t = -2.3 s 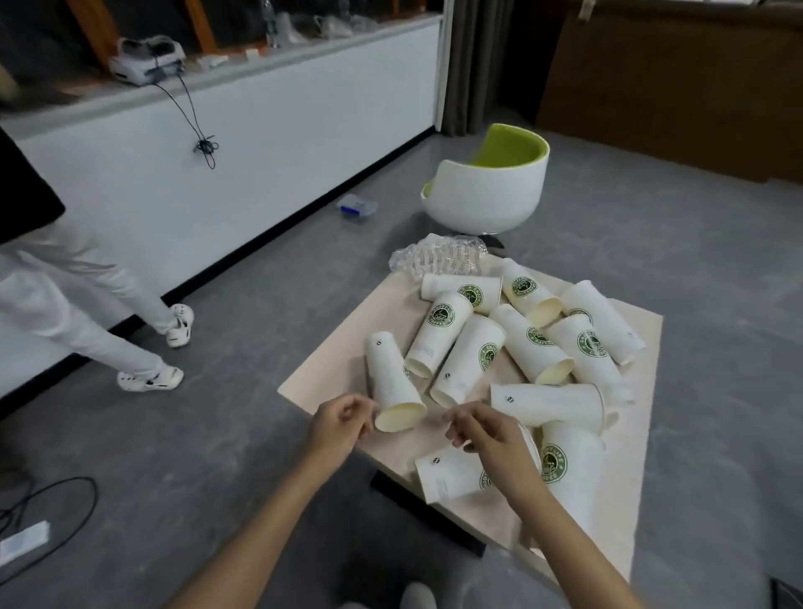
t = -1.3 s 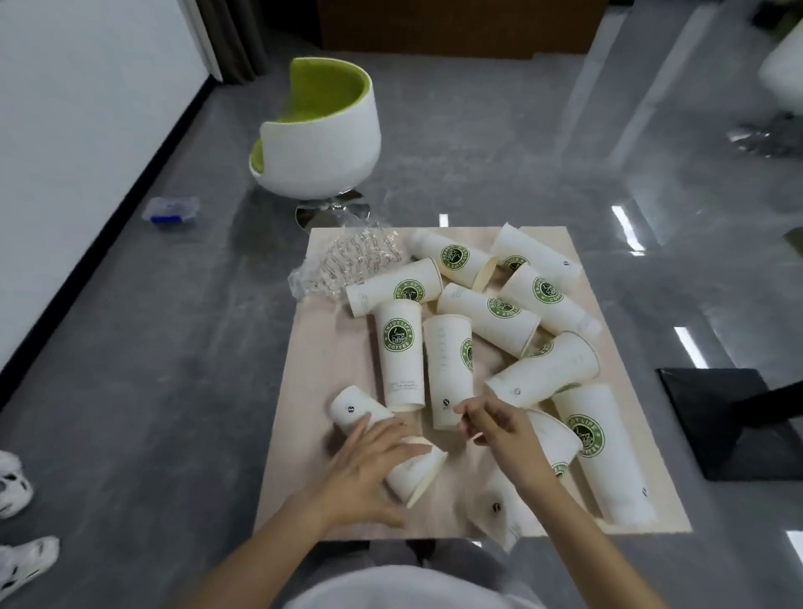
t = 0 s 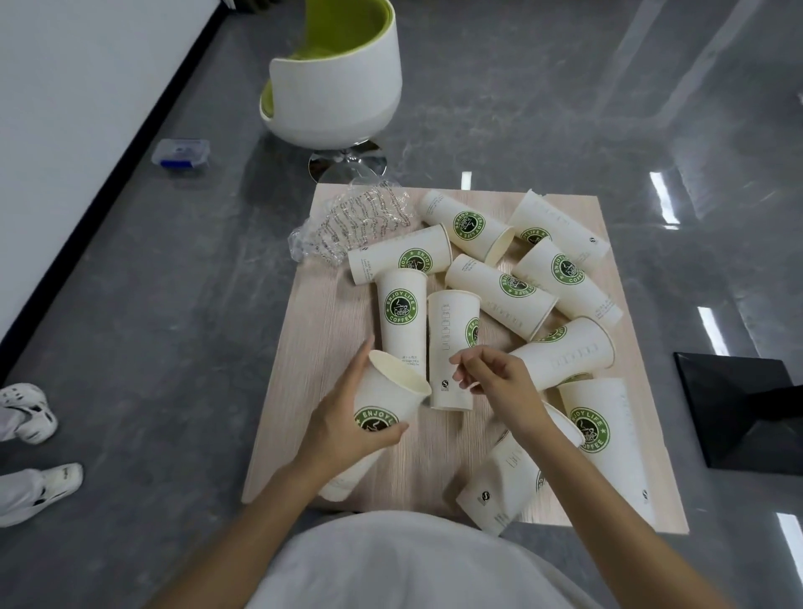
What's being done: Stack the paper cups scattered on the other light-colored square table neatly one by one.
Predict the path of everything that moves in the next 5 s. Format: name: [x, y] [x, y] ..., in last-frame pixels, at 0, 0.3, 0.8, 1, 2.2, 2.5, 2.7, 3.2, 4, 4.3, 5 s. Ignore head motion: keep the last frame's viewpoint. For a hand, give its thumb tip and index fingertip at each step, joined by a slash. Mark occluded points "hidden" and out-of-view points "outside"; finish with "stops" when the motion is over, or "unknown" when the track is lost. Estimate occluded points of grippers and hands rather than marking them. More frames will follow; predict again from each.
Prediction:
white paper cup with green logo: [370, 424] [372, 429] [380, 440] [392, 444] [390, 438] [395, 436] [402, 437] [409, 437] [410, 437] [379, 417] [331, 384]
white paper cup with green logo: [518, 470] [518, 470] [518, 470] [518, 470] [533, 360] [477, 375] [458, 376] [452, 360] [449, 360] [414, 342] [358, 318]
left hand: [406, 428]/[370, 339] [406, 414]/[355, 330] [417, 423]/[367, 344] [429, 434]/[386, 346] [423, 456]/[433, 352] [433, 452]/[438, 348] [441, 447]/[439, 346] [457, 439]/[438, 341] [451, 430]/[427, 338] [417, 404]/[386, 321] [367, 371]/[330, 296]
right hand: [467, 357]/[451, 365] [459, 346]/[445, 354] [527, 368]/[515, 372] [558, 394]/[549, 387] [615, 327]/[606, 304] [529, 341]/[521, 319] [496, 351]/[482, 331] [469, 360]/[458, 338] [484, 344]/[466, 335] [449, 292]/[432, 291] [401, 275]/[385, 269]

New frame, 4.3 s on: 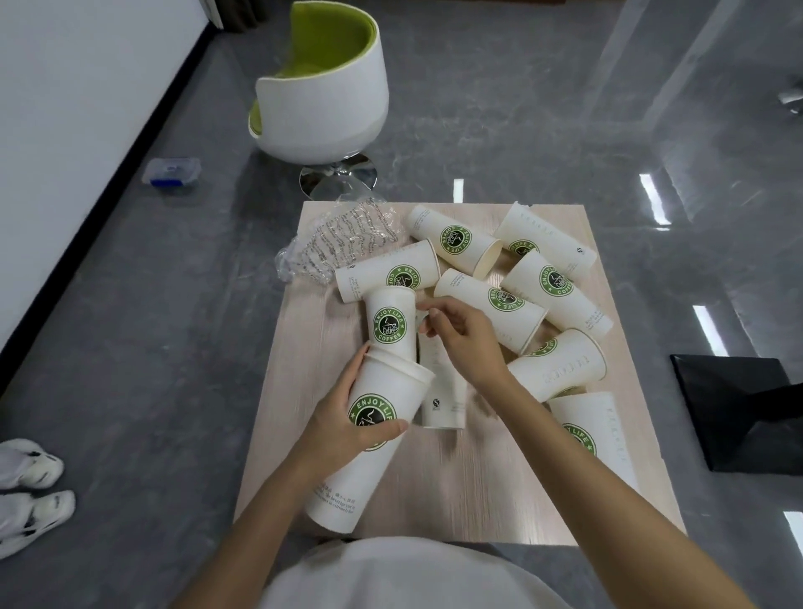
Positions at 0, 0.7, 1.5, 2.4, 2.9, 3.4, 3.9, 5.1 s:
white paper cup with green logo: [368, 442] [316, 406] [306, 427] [333, 436] [341, 436] [347, 427] [340, 417] [332, 443]
white paper cup with green logo: [401, 362] [342, 334] [342, 353] hidden hidden hidden hidden hidden
white paper cup with green logo: [391, 331] [389, 343] [404, 291] [368, 344] [371, 346] [385, 345] [373, 334] hidden
white paper cup with green logo: [443, 372] [443, 372] [443, 372] [443, 372] [443, 372] [443, 372] [438, 362] [401, 350]
left hand: [406, 427]/[372, 343] [354, 395]/[315, 319] [345, 423]/[314, 333] [373, 411]/[340, 332] [388, 413]/[356, 334] [388, 419]/[354, 336] [374, 405]/[341, 328] [367, 444]/[354, 353]
right hand: [435, 311]/[417, 310] [388, 293]/[372, 287] [453, 240]/[437, 226] [380, 342]/[362, 328] [385, 345]/[368, 337] [421, 313]/[403, 311] [436, 314]/[417, 308] [441, 297]/[426, 286]

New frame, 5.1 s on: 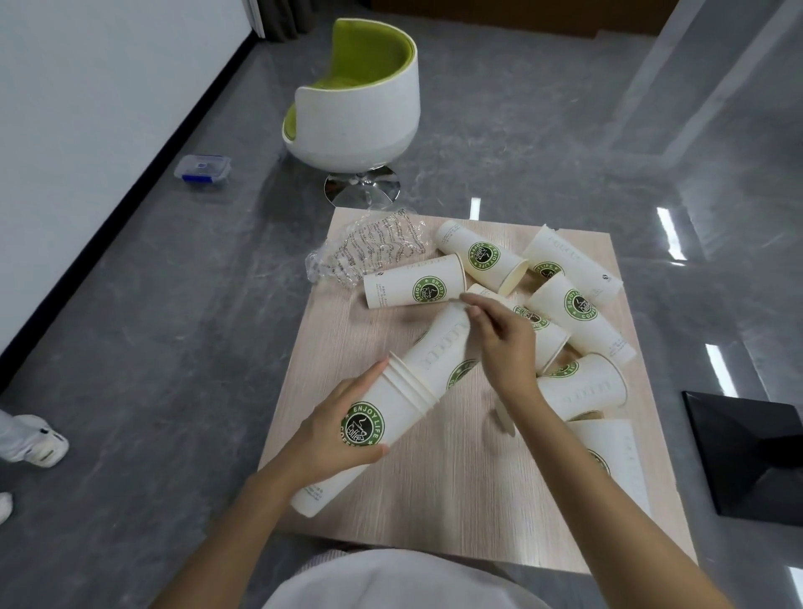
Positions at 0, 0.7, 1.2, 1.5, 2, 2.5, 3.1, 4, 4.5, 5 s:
white paper cup with green logo: [355, 445] [364, 442] [365, 428] [365, 411] [355, 384] [351, 389] [351, 398] [371, 420] [388, 417] [415, 409]
white paper cup with green logo: [437, 358] [417, 352] [413, 340] [415, 325] [401, 300] [395, 306] [399, 314] hidden hidden hidden
white paper cup with green logo: [414, 283] [414, 283] [414, 283] [414, 283] [414, 283] [405, 280] [448, 281] [426, 326] [442, 329] [475, 333]
left hand: [388, 449]/[383, 357] [402, 440]/[389, 347] [408, 427]/[390, 334] [405, 409]/[385, 322] [392, 379]/[370, 302] [385, 385]/[364, 309] [385, 393]/[366, 313] [410, 416]/[397, 327] [430, 414]/[420, 326] [453, 409]/[441, 322]
right hand: [472, 310]/[458, 298] [422, 357]/[410, 337] [415, 346]/[405, 330] [434, 313]/[422, 299] [462, 262]/[461, 249] [452, 268]/[444, 248] [505, 263]/[498, 241] [437, 330]/[428, 306] [458, 340]/[442, 322] [535, 329]/[531, 314]

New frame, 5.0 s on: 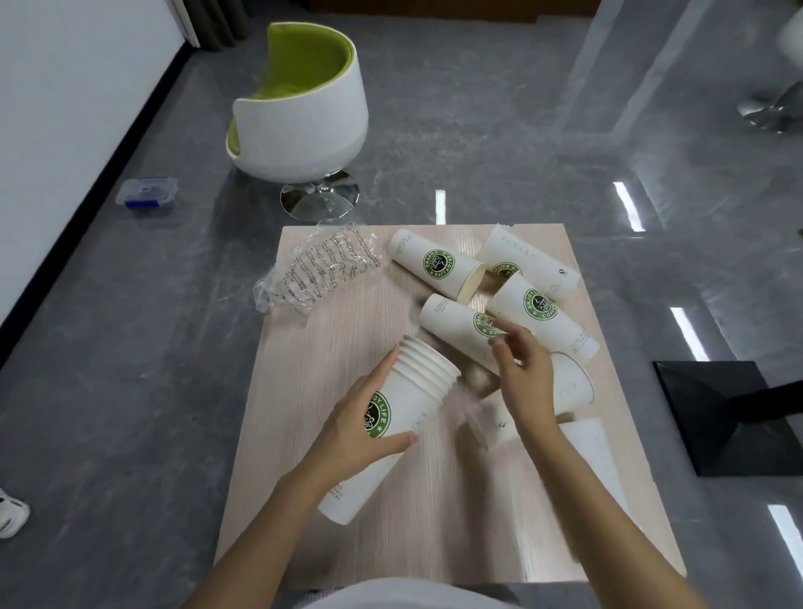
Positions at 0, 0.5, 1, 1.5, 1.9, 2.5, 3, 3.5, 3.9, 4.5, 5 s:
white paper cup with green logo: [378, 445] [374, 442] [352, 447] [326, 456] [339, 464] [348, 459] [354, 445] [349, 431] [339, 426] [331, 430] [324, 445]
white paper cup with green logo: [434, 353] [429, 351] [406, 355] hidden hidden hidden hidden hidden hidden hidden hidden
white paper cup with green logo: [470, 331] [473, 332] [461, 342] [453, 335] [413, 366] [412, 355] [416, 346] [413, 344] [399, 341] [391, 340] hidden
white paper cup with green logo: [437, 264] [437, 264] [437, 264] [437, 264] [437, 264] [437, 264] [437, 264] [437, 264] [435, 260] [442, 270] [449, 325]
left hand: [419, 437]/[396, 347] [413, 433]/[391, 346] [390, 436]/[368, 351] [367, 451]/[353, 358] [383, 462]/[374, 364] [391, 452]/[379, 357] [404, 427]/[385, 334] [396, 420]/[378, 331] [382, 412]/[364, 329] [375, 415]/[356, 330] [373, 432]/[357, 339]
right hand: [495, 340]/[489, 324] [507, 344]/[525, 325] [502, 350]/[508, 327] [516, 323]/[505, 291] [445, 348]/[425, 323] [417, 363]/[405, 339] [414, 348]/[403, 330] [474, 280]/[485, 256] [460, 273]/[480, 251] [487, 283]/[496, 254] [509, 302]/[497, 273]

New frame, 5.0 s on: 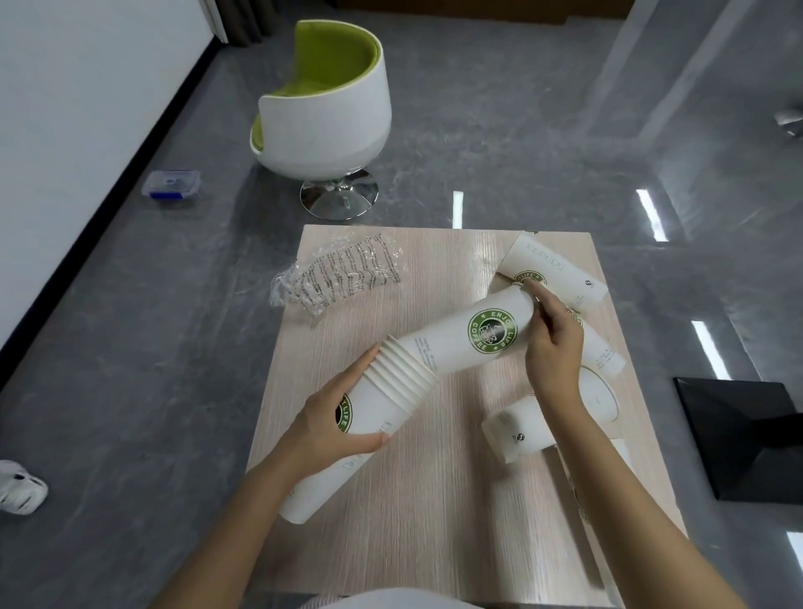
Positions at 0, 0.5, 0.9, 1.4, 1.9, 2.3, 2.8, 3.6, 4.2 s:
white paper cup with green logo: [340, 451] [355, 469] [360, 472] [373, 470] [404, 472] [406, 469] [384, 474] [363, 487] [372, 497]
white paper cup with green logo: [470, 334] [438, 358] [433, 359] [450, 367] [490, 379] [489, 377] [461, 376] hidden hidden
white paper cup with green logo: [551, 413] [551, 413] [551, 413] [551, 413] [551, 413] [551, 413] [540, 414] [501, 377] [469, 383]
left hand: [390, 440]/[377, 345] [405, 460]/[395, 360] [411, 457]/[398, 359] [431, 458]/[427, 356] [461, 462]/[459, 361] [465, 459]/[458, 358] [437, 457]/[432, 360] [419, 479]/[425, 379] [432, 481]/[432, 376]
right hand: [535, 314]/[523, 283] [463, 362]/[436, 334] [441, 371]/[426, 344] [451, 373]/[440, 349] [556, 363]/[543, 347] [604, 378]/[598, 362] [592, 374]/[579, 359] [557, 340]/[544, 320] [483, 375]/[466, 359]

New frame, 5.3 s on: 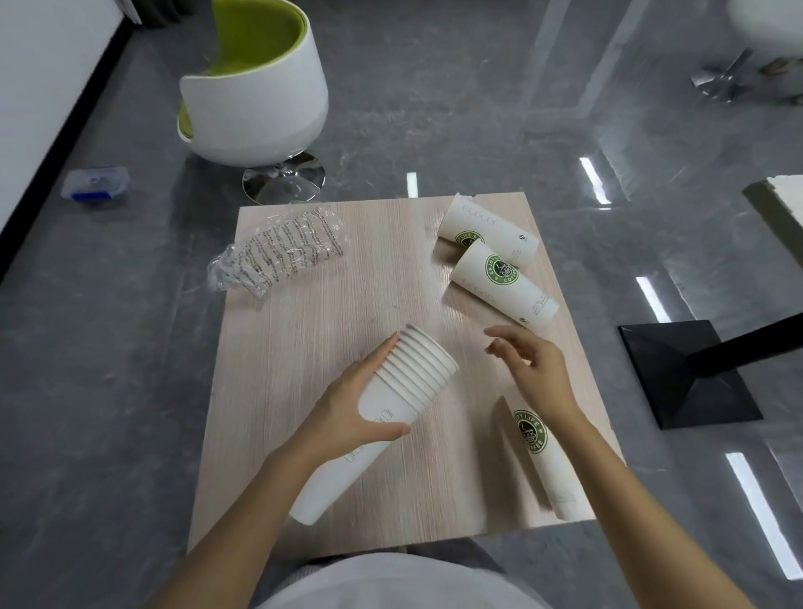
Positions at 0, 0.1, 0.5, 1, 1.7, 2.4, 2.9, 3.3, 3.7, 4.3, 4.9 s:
white paper cup with green logo: [351, 452] [354, 453] [364, 450] [349, 450] [313, 461] [323, 456] [334, 451] [340, 445] [349, 433] [353, 409] [344, 403]
white paper cup with green logo: [550, 452] [550, 452] [554, 443] [489, 404] [467, 337] [440, 347] [419, 335] [423, 331] [427, 317] [426, 291] [412, 283]
white paper cup with green logo: [503, 285] [503, 285] [503, 285] [503, 285] [503, 285] [503, 285] [503, 285] [503, 285] [503, 285] [507, 278] [480, 291]
left hand: [413, 432]/[397, 332] [417, 431]/[398, 334] [424, 431]/[407, 335] [409, 429]/[392, 334] [373, 450]/[375, 351] [382, 447]/[386, 347] [392, 434]/[388, 335] [397, 423]/[393, 328] [412, 404]/[395, 313] [409, 381]/[394, 297] [401, 372]/[381, 296]
right hand: [498, 343]/[485, 334] [516, 348]/[503, 343] [508, 373]/[505, 372] [506, 336]/[495, 336] [533, 288]/[516, 278] [486, 308]/[471, 298] [432, 337]/[421, 319] [426, 338]/[418, 319] [432, 310]/[422, 293] [454, 275]/[463, 235] [440, 283]/[452, 238]

